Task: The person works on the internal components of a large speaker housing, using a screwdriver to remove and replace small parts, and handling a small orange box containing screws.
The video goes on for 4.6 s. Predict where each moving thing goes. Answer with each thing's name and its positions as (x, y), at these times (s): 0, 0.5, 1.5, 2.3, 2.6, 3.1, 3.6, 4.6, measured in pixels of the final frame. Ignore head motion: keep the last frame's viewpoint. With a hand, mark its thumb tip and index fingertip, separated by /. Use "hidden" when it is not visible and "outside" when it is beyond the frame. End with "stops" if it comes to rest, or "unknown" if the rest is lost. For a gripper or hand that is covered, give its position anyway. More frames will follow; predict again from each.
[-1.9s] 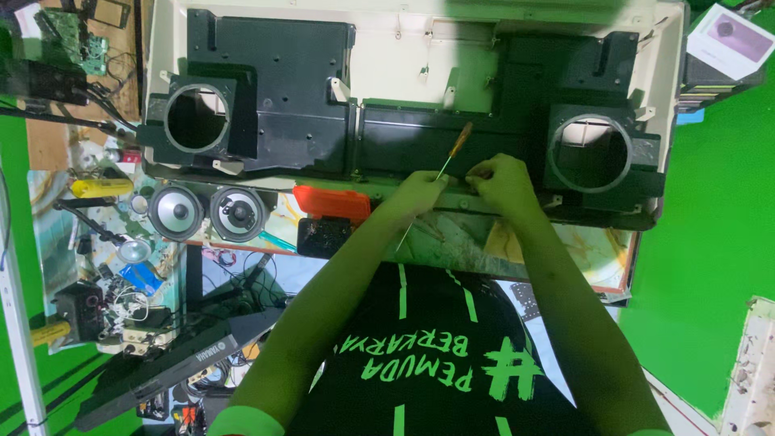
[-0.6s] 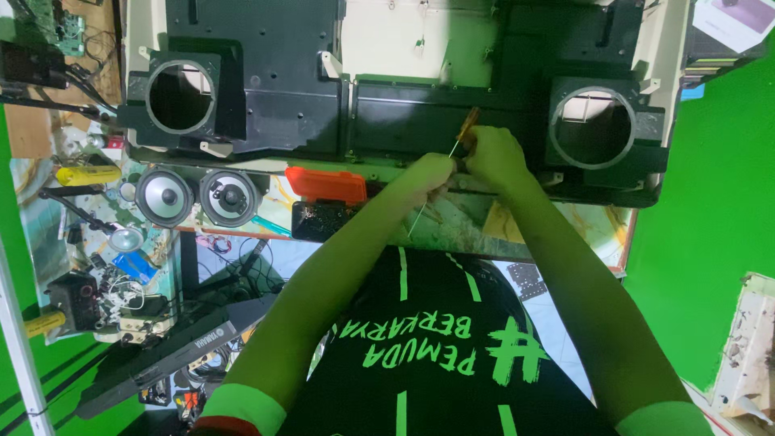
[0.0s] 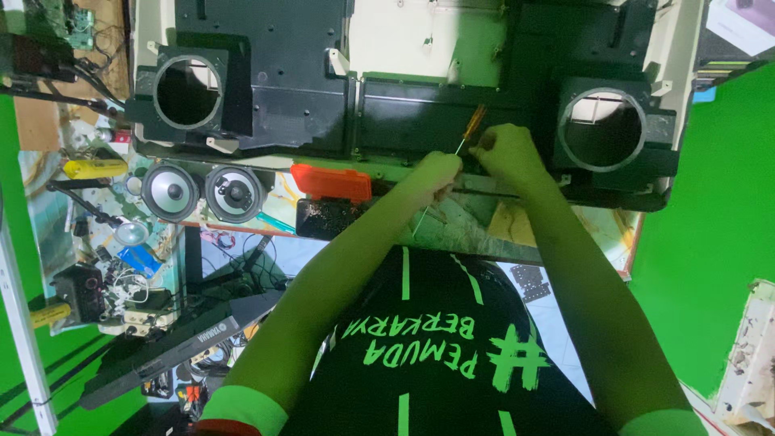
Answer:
long screwdriver with orange handle: (449, 167) (449, 141) (449, 160) (448, 160) (449, 163) (446, 159) stops
left hand: (461, 159)/(457, 174) (453, 144)/(451, 155) (457, 163)/(457, 178) (457, 166)/(455, 182) (453, 170)/(451, 184) (453, 168)/(450, 184) (449, 172)/(445, 185) (461, 152)/(458, 168)
right hand: (469, 151)/(481, 143) (478, 154)/(478, 149) (472, 176)/(479, 166) (467, 175)/(474, 167) (463, 180)/(475, 169) (459, 194)/(471, 166) (452, 194)/(478, 179) (458, 191)/(470, 163)

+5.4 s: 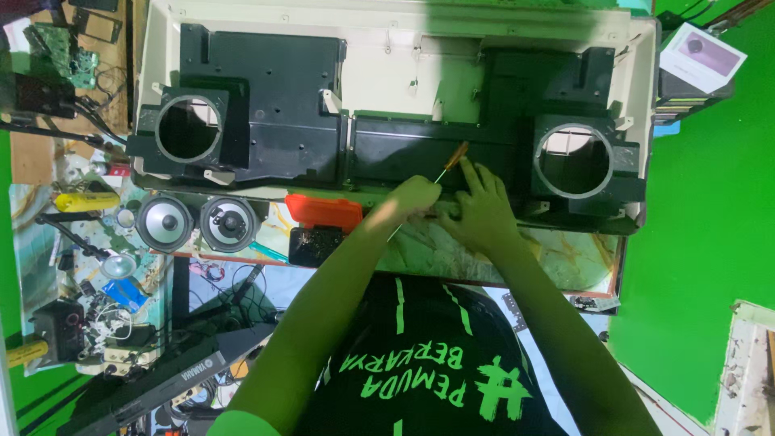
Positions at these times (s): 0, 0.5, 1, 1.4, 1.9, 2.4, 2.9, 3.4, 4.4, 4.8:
long screwdriver with orange handle: (430, 190) (428, 192) (431, 190) (430, 195) (430, 194) (426, 196) (425, 199) (425, 198) (429, 240) (438, 238)
left hand: (441, 189)/(435, 206) (437, 196)/(435, 208) (440, 195)/(434, 203) (443, 199)/(439, 210) (439, 199)/(435, 211) (434, 197)/(433, 210) (433, 200)/(431, 213) (437, 195)/(430, 212) (416, 238)/(424, 226) (416, 247)/(417, 233)
right hand: (443, 217)/(460, 205) (433, 222)/(455, 201) (428, 228)/(455, 203) (431, 230)/(448, 205) (430, 230)/(444, 205) (431, 226)/(448, 200) (429, 226)/(445, 208) (430, 227)/(443, 199) (457, 248)/(454, 237) (461, 239)/(460, 227)

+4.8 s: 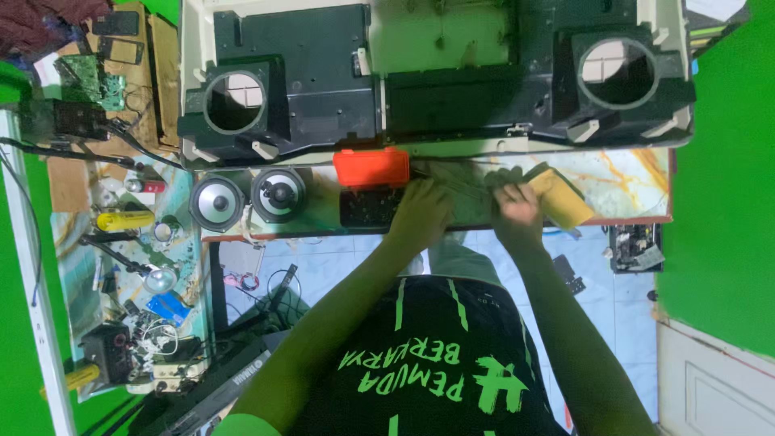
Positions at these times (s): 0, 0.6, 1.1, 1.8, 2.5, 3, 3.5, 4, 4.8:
long screwdriver with orange handle: (475, 189) (486, 205) stops
small screw box with orange lid: (371, 188) (370, 204) (362, 232) (369, 214) stops
orange-handled pliers: hidden (381, 189) (381, 189) (381, 189) (386, 185) (388, 176) (429, 148) (477, 134) (488, 144)
left hand: (449, 213)/(447, 200) (360, 175)/(360, 160) (369, 234)/(360, 211) (343, 187)/(348, 185) (365, 184)/(370, 178) (365, 188)/(367, 173) (397, 154)/(404, 172) (466, 140)/(451, 159) (462, 162)/(468, 131)
right hand: (494, 196)/(492, 184) (433, 196)/(435, 180) (415, 220)/(401, 201) (422, 198)/(417, 181) (419, 191)/(411, 179) (418, 171)/(416, 160) (448, 166)/(447, 140) (494, 149)/(498, 121) (507, 149)/(508, 131)

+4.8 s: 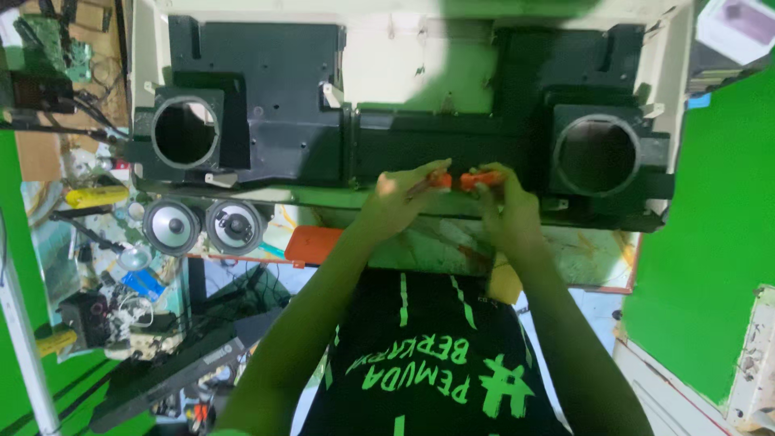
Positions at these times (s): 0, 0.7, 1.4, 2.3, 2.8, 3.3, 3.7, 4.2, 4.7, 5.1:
orange-handled pliers: (457, 180) (460, 186) (433, 189) (453, 195) (465, 190) (492, 172) (535, 176) (555, 179) (545, 185) (519, 196)
left hand: (431, 191)/(441, 160) (438, 196)/(445, 171) (413, 197)/(416, 176) (435, 210)/(440, 186) (447, 203)/(451, 176) (473, 185)/(480, 165) (442, 195)/(450, 150) (439, 205)/(452, 145) (440, 202)/(450, 149) (444, 177)/(439, 164)
right hand: (478, 185)/(483, 165) (481, 197)/(485, 178) (457, 200)/(457, 178) (475, 207)/(472, 180) (481, 188)/(474, 162) (472, 197)/(494, 126) (510, 187)/(547, 151) (525, 187)/(564, 163) (517, 192)/(554, 167) (495, 204)/(532, 171)

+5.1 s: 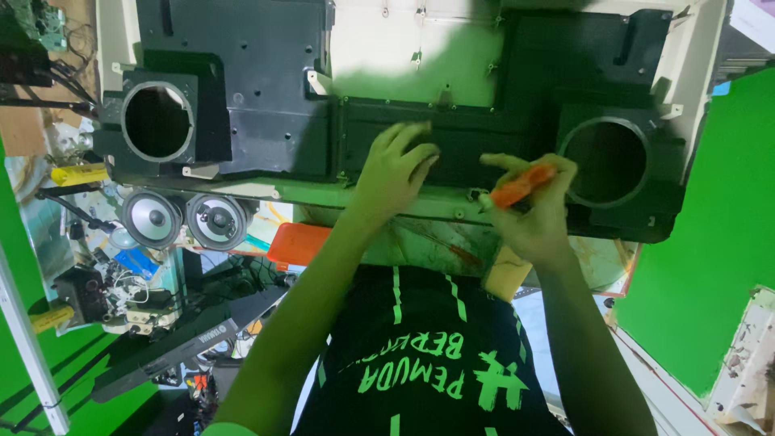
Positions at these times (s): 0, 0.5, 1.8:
small screw box with orange lid: (300, 246) (300, 246) (325, 237)
orange-handled pliers: (515, 189) (425, 224) (440, 220)
left hand: (437, 163)/(432, 148) (420, 225)/(419, 196) (426, 208)/(420, 185)
right hand: (488, 196)/(530, 164) (422, 250)/(435, 185) (550, 195)/(554, 183)

